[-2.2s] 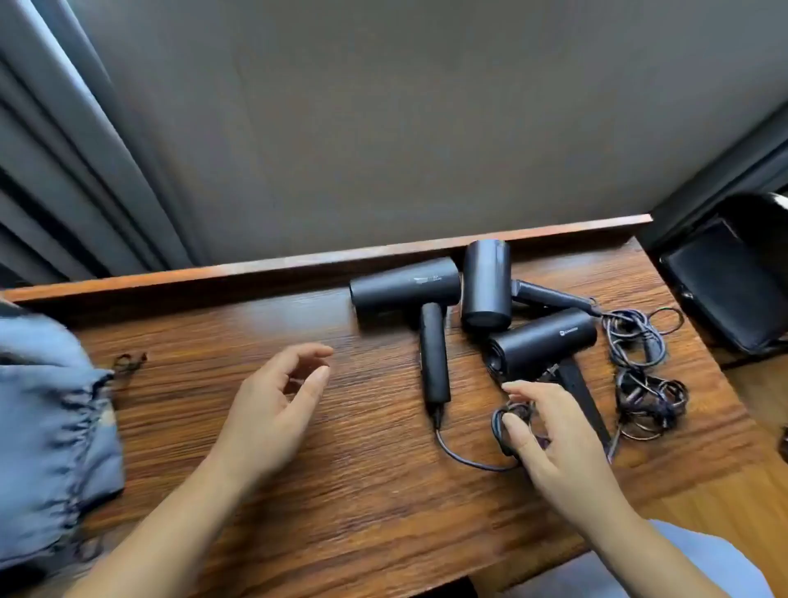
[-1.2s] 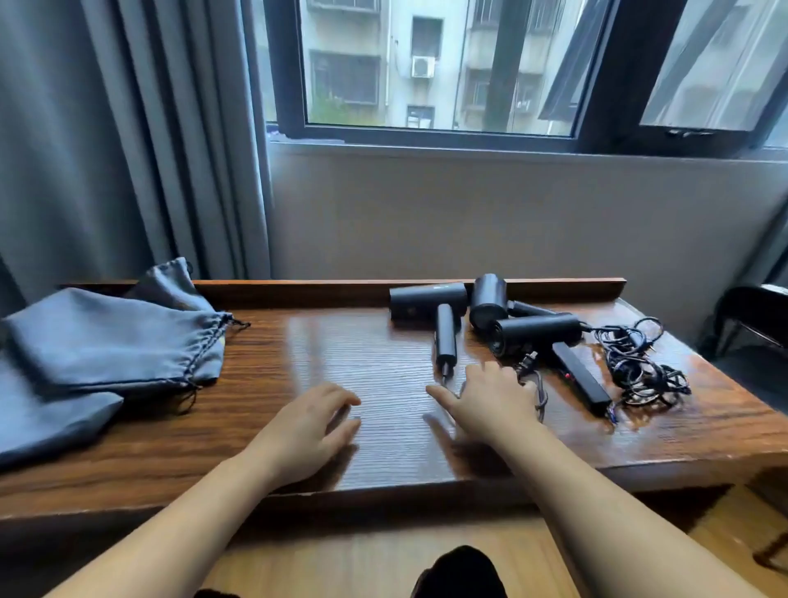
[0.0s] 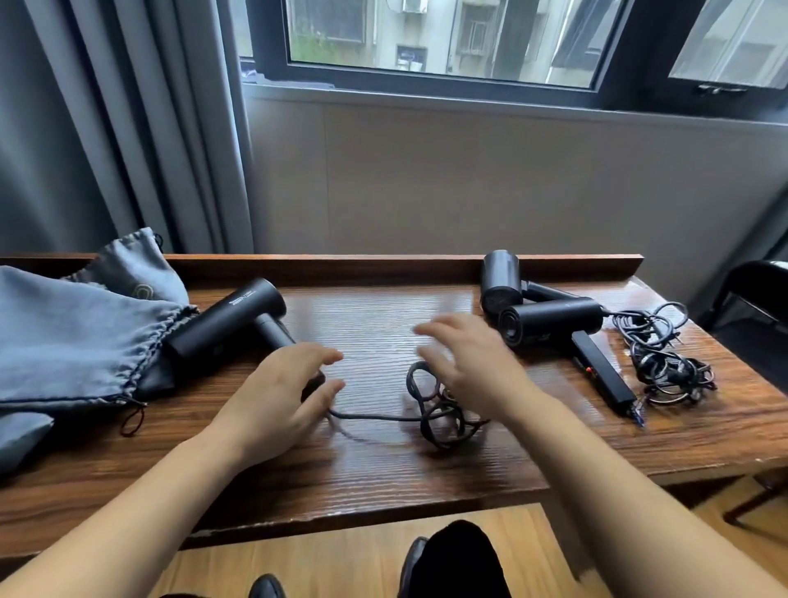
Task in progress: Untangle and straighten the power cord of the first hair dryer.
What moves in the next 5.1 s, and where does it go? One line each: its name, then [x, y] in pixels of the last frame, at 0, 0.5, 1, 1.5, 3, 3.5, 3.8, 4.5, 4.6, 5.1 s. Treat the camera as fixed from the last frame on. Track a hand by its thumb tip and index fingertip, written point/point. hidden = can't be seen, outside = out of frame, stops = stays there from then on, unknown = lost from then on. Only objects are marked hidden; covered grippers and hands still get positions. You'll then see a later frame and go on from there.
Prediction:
black power cord with plug: [441, 411] [435, 392] [404, 341] [393, 340] [415, 370] [402, 339] [398, 338] [409, 355] [410, 358] [401, 350]
left hand: [341, 382]/[341, 355] [422, 407]/[428, 354] [394, 305]/[383, 288] [388, 313]/[405, 323] [391, 337]/[407, 330] [374, 315]/[385, 304] [360, 315]/[373, 303] [383, 326]/[385, 327] [383, 328]/[386, 330] [370, 330]/[380, 305]
right hand: [418, 346]/[415, 327] [461, 372]/[457, 362] [423, 312]/[426, 301] [438, 294]/[419, 295] [419, 337]/[415, 325] [431, 342]/[411, 356] [453, 350]/[452, 350] [425, 366]/[447, 365] [426, 368]/[441, 364] [421, 356]/[410, 345]

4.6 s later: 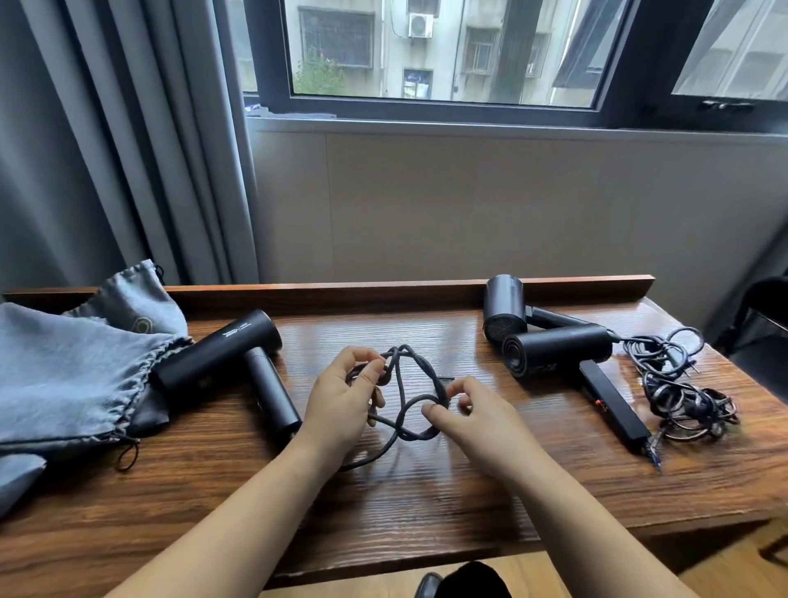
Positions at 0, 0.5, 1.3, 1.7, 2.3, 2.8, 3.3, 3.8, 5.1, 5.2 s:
black power cord with plug: [406, 395] [399, 384] [376, 414] [377, 434] [391, 405] [392, 398] [399, 399] [392, 407] [390, 422] [393, 423]
left hand: [379, 363]/[382, 365] [368, 363]/[378, 337] [353, 332]/[362, 346] [372, 349]/[377, 365] [381, 402]/[383, 345] [370, 393]/[378, 337] [375, 395]/[389, 346] [376, 393]/[385, 343] [376, 384]/[378, 347] [381, 379]/[379, 345]
right hand: [424, 405]/[440, 399] [420, 391]/[408, 379] [410, 391]/[396, 350] [381, 389]/[402, 324] [409, 370]/[407, 367] [412, 362]/[411, 364] [425, 367]/[419, 355] [425, 368]/[417, 360] [403, 378]/[394, 361] [425, 345]/[418, 350]

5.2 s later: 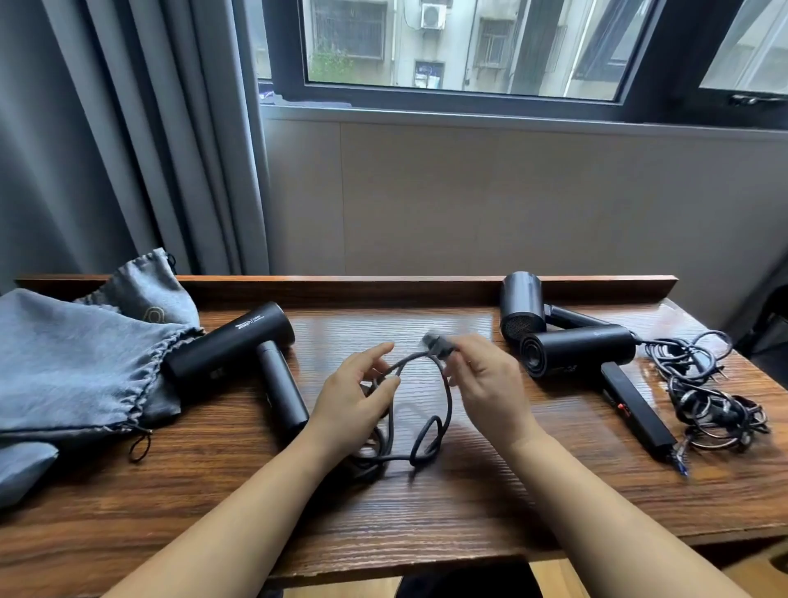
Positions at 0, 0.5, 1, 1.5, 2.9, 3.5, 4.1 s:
black power cord with plug: [409, 422] [421, 431] [404, 424] [405, 407] [406, 387] [396, 397] [405, 407]
left hand: [397, 376]/[396, 341] [394, 377]/[408, 373] [381, 367]/[394, 356] [383, 367]/[395, 363] [388, 359]/[399, 370] [373, 353]/[391, 352] [331, 325]/[347, 336]
right hand: [445, 343]/[436, 347] [484, 336]/[466, 343] [472, 331]/[446, 340] [434, 336]/[413, 350] [422, 351]/[414, 333] [409, 361]/[412, 356] [426, 356]/[418, 338]

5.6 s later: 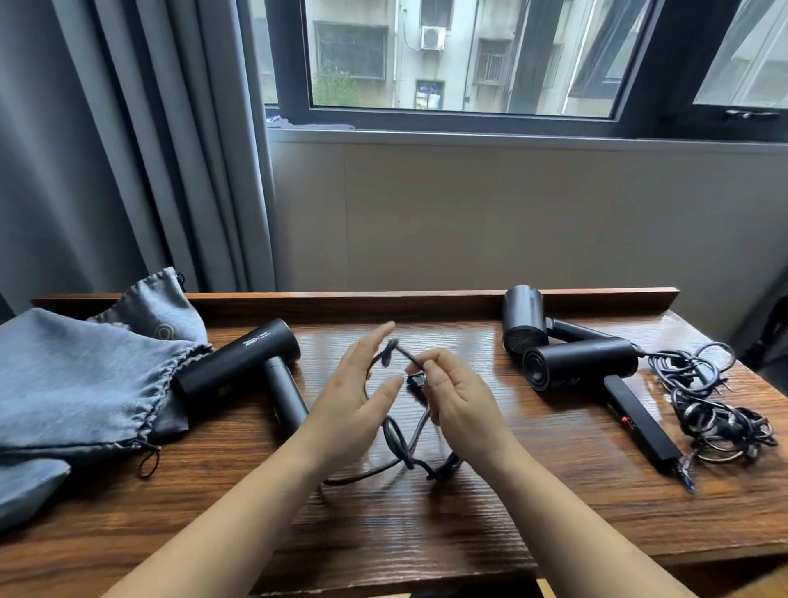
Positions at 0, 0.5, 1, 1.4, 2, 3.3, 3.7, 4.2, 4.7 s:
black power cord with plug: [406, 432] [418, 437] [411, 415] [414, 418] [399, 424] [418, 409] [428, 389] [397, 403] [408, 377]
left hand: [396, 378]/[397, 326] [393, 389]/[400, 360] [360, 361]/[364, 337] [363, 362]/[369, 335] [374, 357]/[369, 354] [338, 336]/[350, 333] [398, 352]/[394, 365] [355, 353]/[362, 353] [404, 390]/[409, 381]
right hand: [423, 360]/[407, 371] [409, 381]/[398, 382] [447, 363]/[434, 363] [432, 355]/[418, 344] [417, 377]/[423, 367] [444, 370]/[439, 368] [445, 348]/[455, 347] [440, 364]/[438, 362] [376, 435]/[376, 417]

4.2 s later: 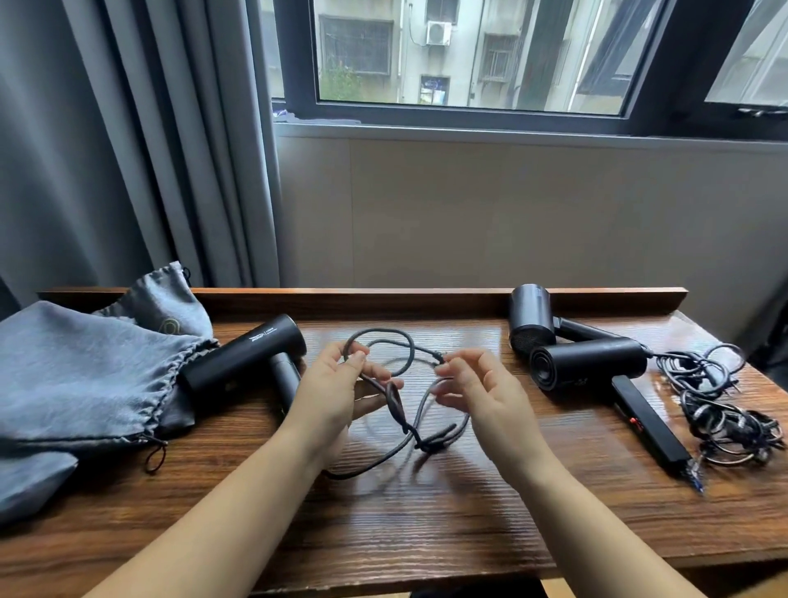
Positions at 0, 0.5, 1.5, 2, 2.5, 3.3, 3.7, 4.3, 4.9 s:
black power cord with plug: [404, 401] [416, 375] [409, 398] [425, 416] [420, 428] [438, 443] [432, 457] [440, 417] [461, 422]
left hand: [362, 350]/[369, 350] [412, 388]/[416, 379] [373, 371]/[373, 388] [405, 392]/[398, 400] [406, 397]/[397, 405] [410, 401]/[393, 403] [399, 413]/[401, 411] [370, 393]/[388, 361] [427, 427]/[424, 408]
right hand: [447, 363]/[445, 360] [383, 433]/[383, 415] [420, 406]/[414, 411] [409, 424]/[425, 351] [415, 408]/[434, 410] [489, 367]/[464, 332] [428, 434]/[425, 419] [513, 348]/[497, 359] [510, 352]/[502, 355]

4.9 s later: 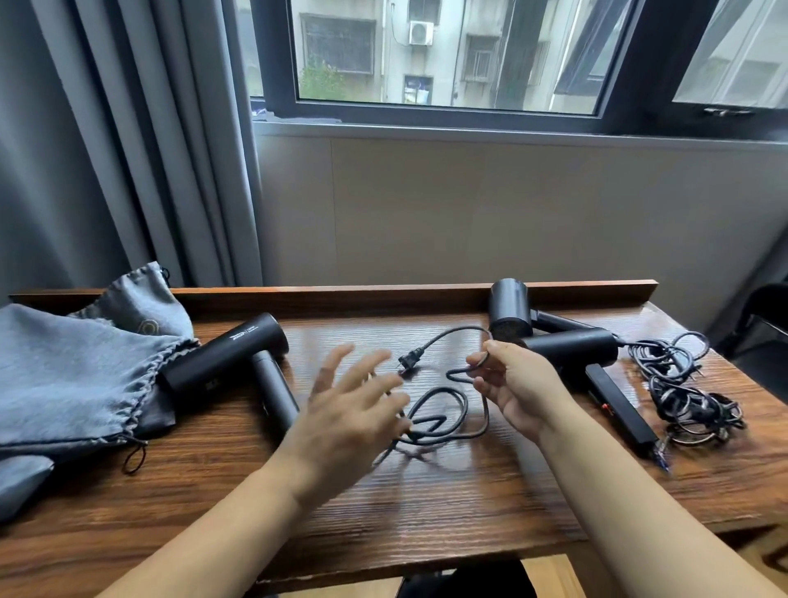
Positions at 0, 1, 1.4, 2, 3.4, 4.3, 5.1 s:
black power cord with plug: [441, 413] [406, 388] [412, 381] [406, 388] [396, 378] [400, 379] [384, 371]
left hand: [407, 417]/[404, 399] [355, 353]/[370, 373] [368, 366]/[382, 376] [368, 369]/[386, 367] [388, 381]/[384, 361] [393, 399]/[412, 381] [332, 332]/[345, 332]
right hand: [487, 344]/[479, 347] [415, 391]/[415, 379] [389, 437]/[386, 411] [433, 392]/[420, 383] [431, 384]/[430, 385] [421, 380]/[418, 389] [482, 362]/[483, 361]

